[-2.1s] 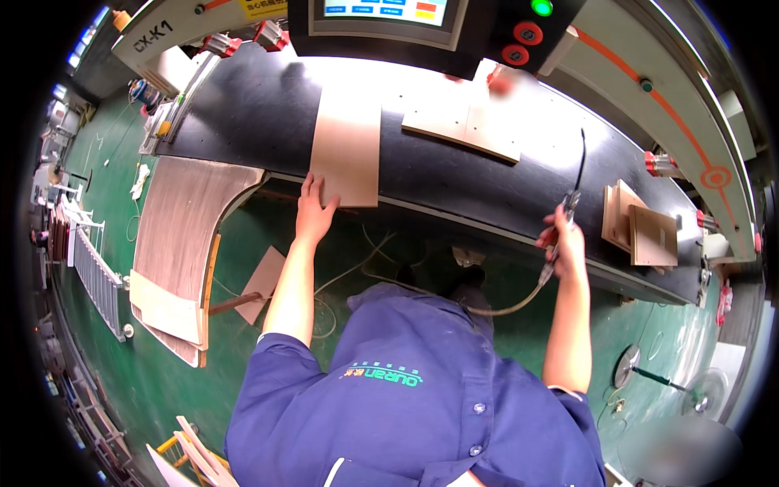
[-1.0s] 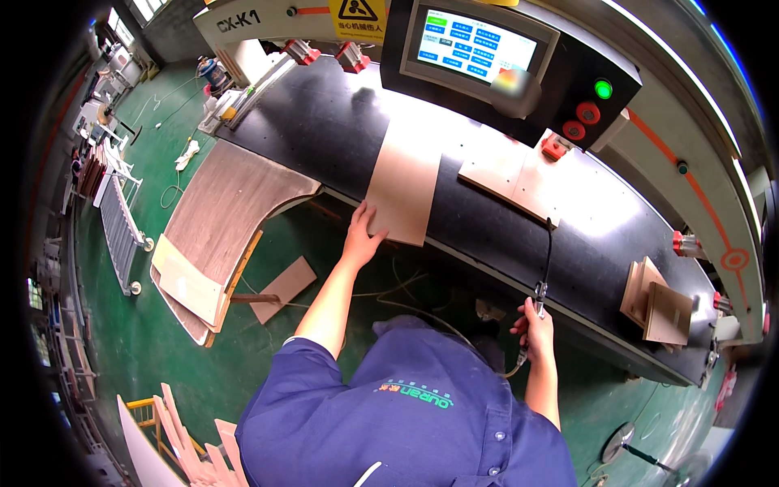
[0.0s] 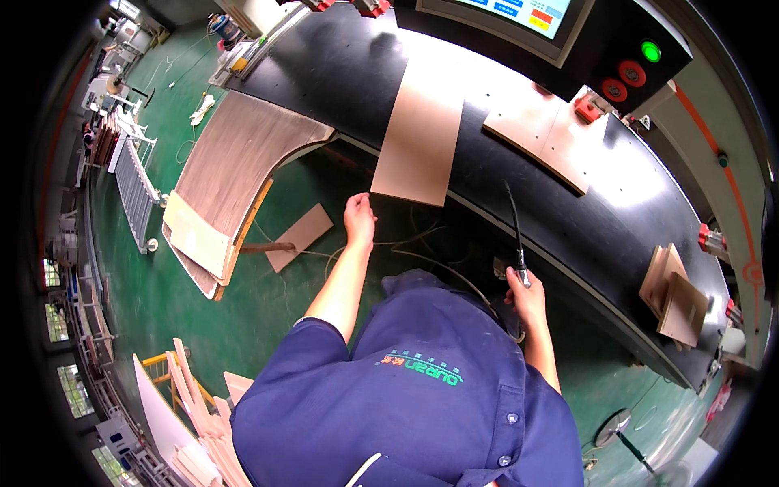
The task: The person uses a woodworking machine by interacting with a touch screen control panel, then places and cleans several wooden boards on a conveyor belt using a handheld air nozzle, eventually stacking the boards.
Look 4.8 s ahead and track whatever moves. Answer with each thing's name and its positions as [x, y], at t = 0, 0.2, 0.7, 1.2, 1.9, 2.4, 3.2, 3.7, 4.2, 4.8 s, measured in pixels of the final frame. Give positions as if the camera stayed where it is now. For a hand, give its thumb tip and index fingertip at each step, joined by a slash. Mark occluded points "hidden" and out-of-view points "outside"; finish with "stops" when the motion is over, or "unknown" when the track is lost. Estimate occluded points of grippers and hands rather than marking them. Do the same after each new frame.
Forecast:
air blow gun with hose: [521, 261] [515, 263] [519, 259] [611, 328] [665, 362] [659, 355] [659, 402] [670, 371] [671, 346] [653, 388]
grooved wooden board with label: [683, 310] [683, 310] [683, 310] [683, 310] [683, 310] [683, 322] [663, 361] [673, 332] [683, 319] [675, 351]
drilled wooden board with label: hidden hidden hidden hidden hidden hidden [671, 309] [671, 292] [680, 307] [668, 344]
left hand: [364, 195]/[369, 194] [372, 193]/[391, 197] [404, 196]/[411, 203] [480, 220]/[480, 228] [638, 277]/[631, 272] [666, 303]/[673, 280] [667, 263]/[665, 260] [666, 273]/[664, 265] [675, 286]/[666, 274] [670, 333]/[666, 322]
right hand: [508, 269]/[512, 287] [503, 270]/[505, 285] [510, 269]/[511, 284] [608, 319]/[588, 320] [667, 348]/[658, 348] [658, 341]/[655, 349] [659, 388]/[659, 382] [669, 358]/[668, 355] [669, 335]/[666, 339] [649, 379]/[649, 370]

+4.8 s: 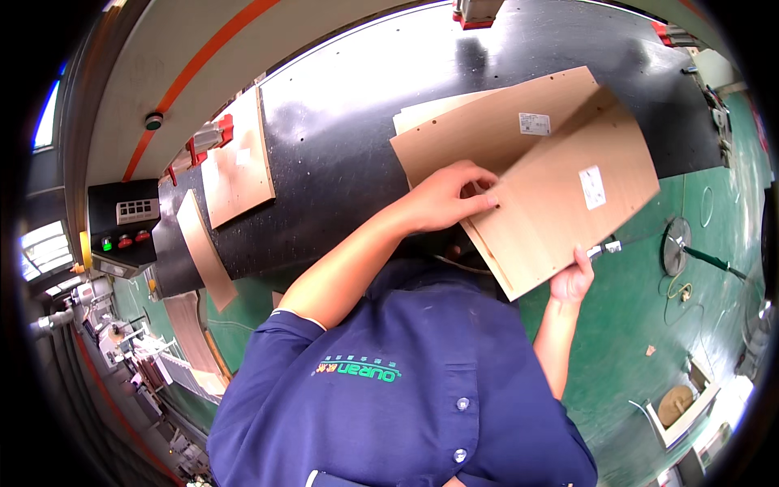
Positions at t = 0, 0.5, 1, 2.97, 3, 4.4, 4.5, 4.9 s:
air blow gun with hose: [602, 250] [613, 292] hidden [616, 299] [617, 300] [550, 215] [545, 217] [561, 211]
grooved wooden board with label: [562, 198] [588, 243] hidden [601, 252] [602, 253] [512, 164] [504, 165] [507, 168]
drilled wooden board with label: [554, 189] [582, 224] hidden [593, 233] [593, 234] [504, 155] [497, 157] [500, 161]
long drilled wooden board: [493, 131] [503, 136] [507, 136] [492, 139] [488, 131] [467, 143] [469, 147] [476, 162]
left hand: [493, 201]/[490, 183] [417, 174]/[398, 174] [433, 201]/[425, 202] [392, 199]/[375, 166] [385, 190]/[369, 159] [412, 170]/[422, 167] [418, 173]/[426, 168] [433, 205]/[435, 192]
right hand: [576, 249]/[581, 225] [589, 290]/[592, 263] unknown

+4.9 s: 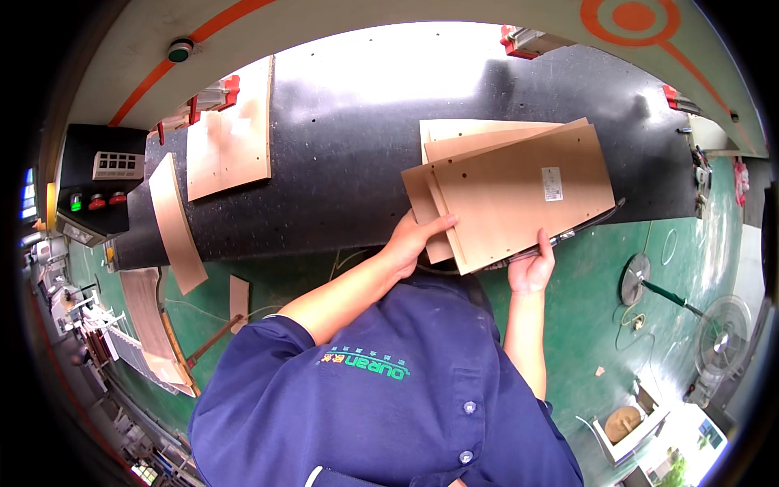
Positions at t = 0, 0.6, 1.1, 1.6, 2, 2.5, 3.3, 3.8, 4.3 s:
air blow gun with hose: [557, 240] [577, 258] [609, 314] [596, 345] [590, 344] [587, 337] [587, 337] [580, 342] [584, 343]
grooved wooden board with label: [523, 195] [532, 224] [560, 273] [555, 300] [551, 298] [548, 293] [548, 289] [547, 294] [546, 295]
drilled wooden board with label: [515, 186] [525, 215] [556, 259] [550, 286] [547, 285] [542, 281] stops
long drilled wooden board: [493, 183] [506, 206] [543, 235] [541, 260] [539, 259] stops
drilled wooden board with label: [475, 134] [475, 134] [475, 134] [533, 170] [483, 148] [418, 141] [471, 173] [514, 178] [528, 200]
left hand: [452, 217]/[447, 204] [452, 270]/[453, 244] [464, 207]/[465, 206] [461, 167]/[445, 113] [418, 116]/[398, 106] [360, 124]/[353, 151] [410, 141]/[392, 164] [461, 115]/[430, 127] [471, 143]/[437, 154]
right hand: [545, 229]/[538, 215] [549, 267]/[540, 239] [557, 322]/[559, 292] [544, 349]/[547, 321] [543, 349]/[543, 321] stops

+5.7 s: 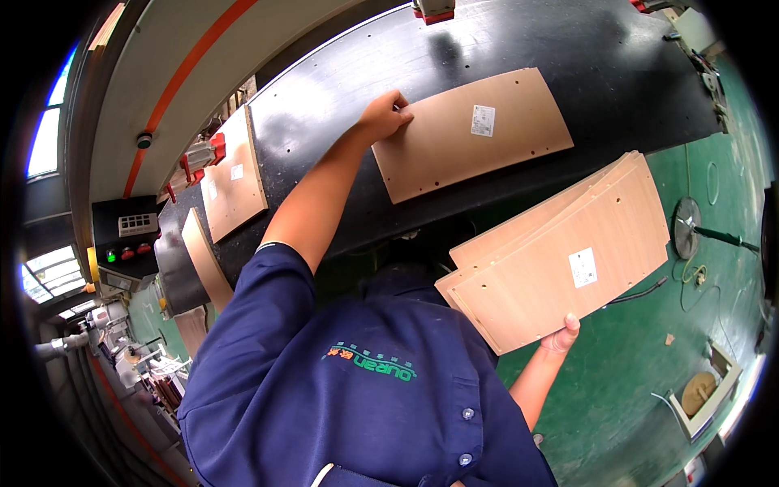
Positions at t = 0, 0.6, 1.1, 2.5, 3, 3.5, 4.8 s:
air blow gun with hose: hidden [629, 289] [620, 257] [529, 188] [511, 185] [542, 193] [359, 284]
grooved wooden board with label: hidden [564, 251] [547, 224] [473, 141] [469, 130] stops
drilled wooden board with label: hidden [552, 238] [538, 215] hidden hidden hidden hidden
long drilled wooden board: hidden [533, 217] [510, 192] [395, 196] [371, 189] [367, 194] hidden
light wooden panel with holes and sticker: [219, 192] [219, 192] [219, 192] [219, 192] hidden hidden [211, 216]
left hand: [411, 115]/[403, 107] [489, 83]/[482, 80] [507, 83]/[500, 74] [429, 103]/[430, 119] [427, 87]/[427, 92] [391, 106]/[391, 104] [259, 206]/[244, 194]

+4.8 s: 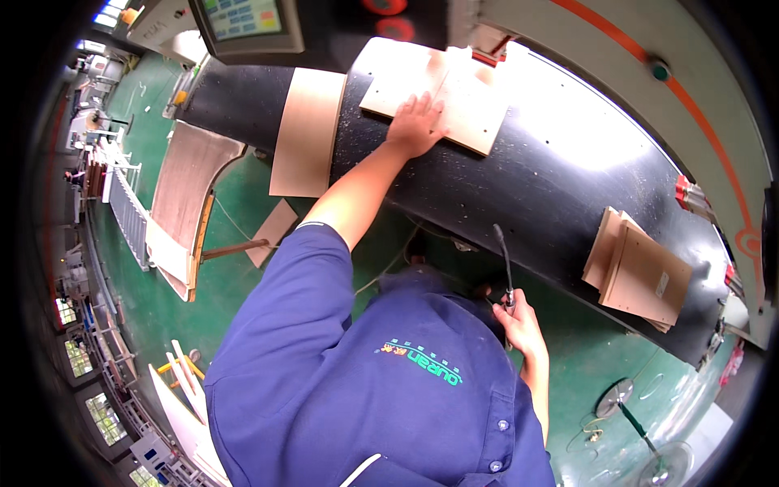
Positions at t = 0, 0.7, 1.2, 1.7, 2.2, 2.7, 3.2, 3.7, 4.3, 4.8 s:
air blow gun with hose: [509, 298] [511, 248] [503, 247] [577, 274] [546, 255] [521, 191] [512, 222] [516, 230] [520, 238] [505, 248]
light wooden panel with holes and sticker: [402, 83] [396, 94] [403, 121] [411, 133] [416, 134] [417, 135] [416, 160] [446, 168] [470, 182] [482, 203]
light wooden panel with holes and sticker: [469, 107] [471, 111] [478, 147] [482, 160] [483, 161] [481, 161] [484, 183] [496, 195] [499, 194] [484, 200]
left hand: [445, 128]/[439, 102] [455, 138]/[447, 112] [447, 208]/[443, 178] [446, 218]/[440, 188] [444, 217]/[439, 187] [403, 158]/[376, 129] [389, 158]/[384, 166] [413, 161]/[414, 171] [449, 185]/[425, 182] [455, 220]/[433, 206]
right hand: [495, 307]/[506, 306] [495, 253]/[501, 268] [491, 260]/[498, 277] [563, 273]/[559, 290] [529, 260]/[529, 278] [511, 200]/[516, 207] [500, 231]/[509, 217] [504, 235]/[507, 228] [508, 241]/[510, 237] [490, 259]/[497, 256]

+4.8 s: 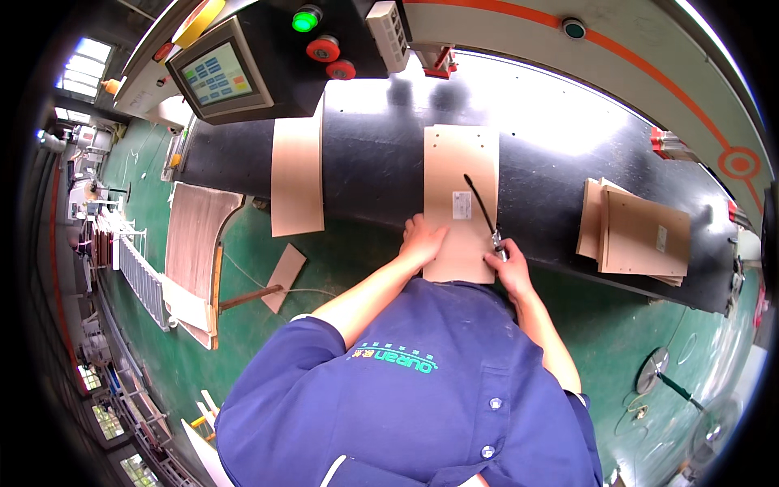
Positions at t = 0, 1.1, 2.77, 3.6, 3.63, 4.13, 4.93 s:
air blow gun with hose: [498, 243] [521, 281] [555, 314] [634, 265] [632, 264] [610, 308] [366, 263]
light wooden panel with holes and sticker: [461, 205] [510, 211] [596, 243] [632, 218] [632, 217] [635, 223] [635, 223]
light wooden panel with holes and sticker: [465, 202] [528, 208] [610, 258] [649, 240] [648, 238] hidden hidden
left hand: [445, 228]/[423, 221] [468, 263]/[465, 230] [566, 264]/[558, 241] [647, 217]/[623, 213] [644, 217]/[622, 205] [628, 234]/[622, 220] [336, 257]/[348, 261]
right hand: [486, 257]/[492, 252] [499, 287]/[518, 262] [535, 311]/[558, 305] [626, 260]/[624, 264] [624, 260]/[623, 265] [595, 296]/[597, 297] [383, 280]/[395, 279]

